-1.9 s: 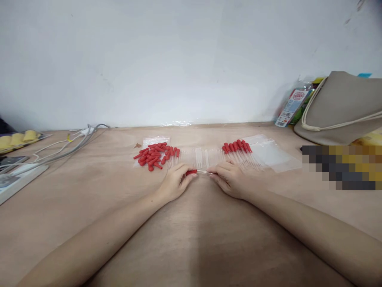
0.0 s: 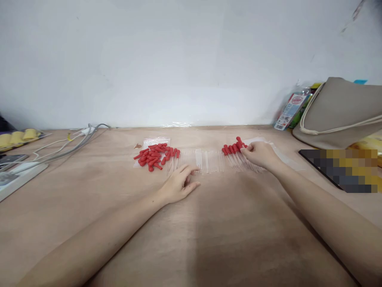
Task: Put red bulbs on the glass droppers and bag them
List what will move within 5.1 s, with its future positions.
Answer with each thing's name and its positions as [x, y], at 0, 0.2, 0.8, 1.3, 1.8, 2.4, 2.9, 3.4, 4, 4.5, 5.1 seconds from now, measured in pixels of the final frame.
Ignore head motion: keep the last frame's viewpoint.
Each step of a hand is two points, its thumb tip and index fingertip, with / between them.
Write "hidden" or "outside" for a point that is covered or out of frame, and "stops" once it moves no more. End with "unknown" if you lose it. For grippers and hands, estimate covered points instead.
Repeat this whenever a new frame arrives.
red rubber bulb: hidden hidden hidden hidden hidden [200, 184] [197, 172] [198, 177] [198, 182] [204, 171] [245, 146]
glass dropper tube: hidden hidden hidden hidden [223, 150] [213, 162] [210, 171] [210, 176] [210, 181] [217, 171] hidden
left hand: [198, 183]/[201, 170] [198, 183]/[202, 175] [190, 168]/[190, 166] [168, 157]/[166, 158] [164, 150]/[163, 153] [203, 186]/[206, 183] [199, 175]/[199, 175] [200, 178]/[203, 179] [203, 184]/[205, 181] [200, 177]/[200, 162] [200, 180]/[203, 175]
right hand: [242, 150]/[245, 157] [241, 153]/[245, 160] [224, 162]/[229, 170] [225, 162]/[228, 170] [223, 156]/[224, 157] [217, 165]/[213, 164] [215, 175]/[212, 175] [214, 176]/[212, 179] [211, 179]/[213, 186] [217, 170]/[217, 173] [245, 150]/[247, 155]

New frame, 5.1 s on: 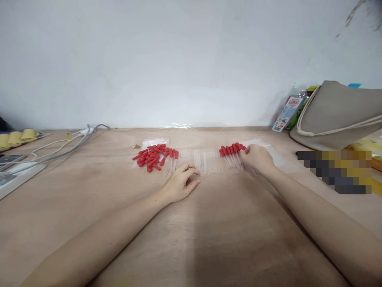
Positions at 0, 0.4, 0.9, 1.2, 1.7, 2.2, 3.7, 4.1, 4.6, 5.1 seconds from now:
red rubber bulb: hidden hidden hidden [159, 152] [194, 172] [196, 178] [243, 150] hidden hidden hidden
glass dropper tube: hidden hidden hidden [228, 151] [212, 170] [208, 179] hidden hidden hidden hidden
left hand: [198, 181]/[201, 176] [194, 173]/[194, 171] [166, 159]/[161, 161] [165, 154]/[162, 156] [196, 175]/[199, 173] [198, 179]/[201, 179] [197, 181]/[199, 179] [198, 182]/[199, 181] [161, 163]/[163, 165] [165, 162]/[165, 162]
right hand: [243, 152]/[245, 156] [223, 159]/[227, 164] [223, 160]/[226, 166] [229, 154]/[229, 154] [219, 174]/[214, 172] [214, 180]/[210, 180] [237, 152]/[242, 161] [222, 157]/[228, 164] [218, 159]/[221, 167] [219, 157]/[220, 163]

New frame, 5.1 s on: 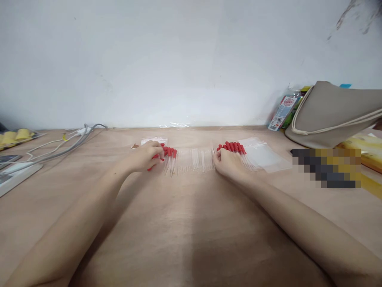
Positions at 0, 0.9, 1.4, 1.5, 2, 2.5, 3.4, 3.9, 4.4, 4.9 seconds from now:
red rubber bulb: [156, 156] [192, 174] [193, 179] [192, 179] [192, 180] [229, 138] hidden hidden hidden hidden
glass dropper tube: [214, 151] [206, 174] [206, 178] [205, 178] [204, 179] [239, 145] hidden hidden hidden hidden
red rubber bulb: hidden hidden hidden hidden hidden hidden hidden hidden [163, 155] [194, 173]
glass dropper tube: hidden hidden hidden hidden hidden hidden hidden hidden [216, 156] [207, 172]
left hand: [163, 160]/[163, 161] [196, 176]/[198, 174] [198, 181]/[198, 180] [198, 182]/[198, 180] [198, 182]/[199, 181] [197, 181]/[199, 170] [198, 181]/[200, 181] [158, 161]/[154, 162] [168, 157]/[167, 158] [197, 176]/[198, 173]
right hand: [217, 156]/[218, 161] [215, 179]/[209, 176] [213, 177]/[209, 179] [212, 178]/[209, 181] [206, 177]/[210, 184] [236, 147]/[236, 152] [218, 153]/[223, 157] [215, 157]/[220, 164] [218, 164]/[216, 161] [214, 178]/[208, 175]

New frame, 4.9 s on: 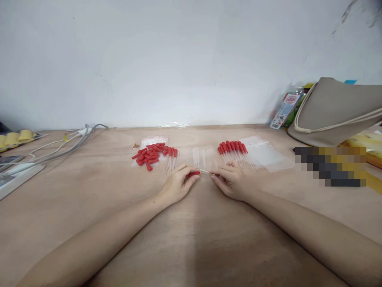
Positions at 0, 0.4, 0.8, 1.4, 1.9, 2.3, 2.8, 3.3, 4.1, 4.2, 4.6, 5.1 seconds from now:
red rubber bulb: [195, 173] [195, 174] [196, 181] [195, 183] [228, 138] [241, 145] hidden hidden hidden hidden hidden hidden
glass dropper tube: [208, 171] [207, 176] [208, 179] [207, 182] [236, 148] hidden hidden hidden hidden hidden hidden hidden
glass dropper tube: hidden hidden hidden hidden hidden hidden hidden [216, 148] [212, 171] [211, 173] [209, 178] [208, 180]
left hand: [197, 175]/[199, 173] [198, 176]/[200, 177] [200, 182]/[202, 183] [201, 185]/[202, 183] [198, 181]/[200, 166] [199, 181]/[202, 174] [196, 175]/[196, 173] [156, 160]/[157, 163] [201, 180]/[200, 177] [200, 179]/[200, 177] [200, 181]/[202, 181] [201, 184]/[200, 183]
right hand: [215, 177]/[209, 174] [214, 180]/[209, 179] [215, 178]/[209, 180] [209, 181]/[208, 184] [233, 149]/[237, 156] [236, 150]/[243, 157] [215, 155]/[220, 160] [220, 152]/[224, 154] [218, 176]/[214, 175] [217, 177]/[214, 177] [215, 180]/[211, 182] [212, 181]/[212, 184]

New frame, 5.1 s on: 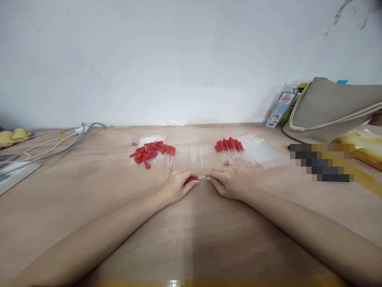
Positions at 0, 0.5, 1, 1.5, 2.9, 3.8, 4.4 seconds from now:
red rubber bulb: [193, 179] [192, 178] [214, 144] [237, 144] hidden hidden hidden
glass dropper tube: [205, 177] [203, 177] [225, 152] hidden hidden hidden hidden
red rubber bulb: [146, 164] [146, 164] [146, 164] [146, 164] [172, 160] [193, 171] [193, 177]
glass dropper tube: hidden hidden hidden hidden [212, 149] [206, 174] [206, 176]
left hand: [198, 181]/[198, 180] [197, 180]/[198, 179] [197, 181]/[199, 168] [198, 181]/[200, 180] [172, 164]/[172, 159] [197, 176]/[197, 172] [197, 179]/[198, 180]
right hand: [209, 177]/[209, 180] [204, 177]/[206, 182] [225, 156]/[226, 163] [229, 150]/[235, 157] [212, 149]/[211, 150] [211, 177]/[207, 176] [211, 177]/[206, 177]

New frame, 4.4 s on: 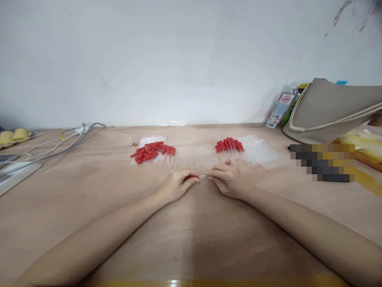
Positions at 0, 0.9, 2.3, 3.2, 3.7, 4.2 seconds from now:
glass dropper tube: hidden hidden hidden [214, 167] [206, 175] [206, 178]
left hand: [198, 179]/[199, 180] [197, 178]/[198, 170] [162, 150]/[160, 149] [189, 180]/[192, 175] [195, 175]/[197, 175] [195, 179]/[198, 180]
right hand: [211, 177]/[206, 178] [207, 175]/[208, 182] [214, 154]/[217, 158] [217, 171]/[212, 166] [212, 179]/[208, 177] [211, 178]/[205, 178]

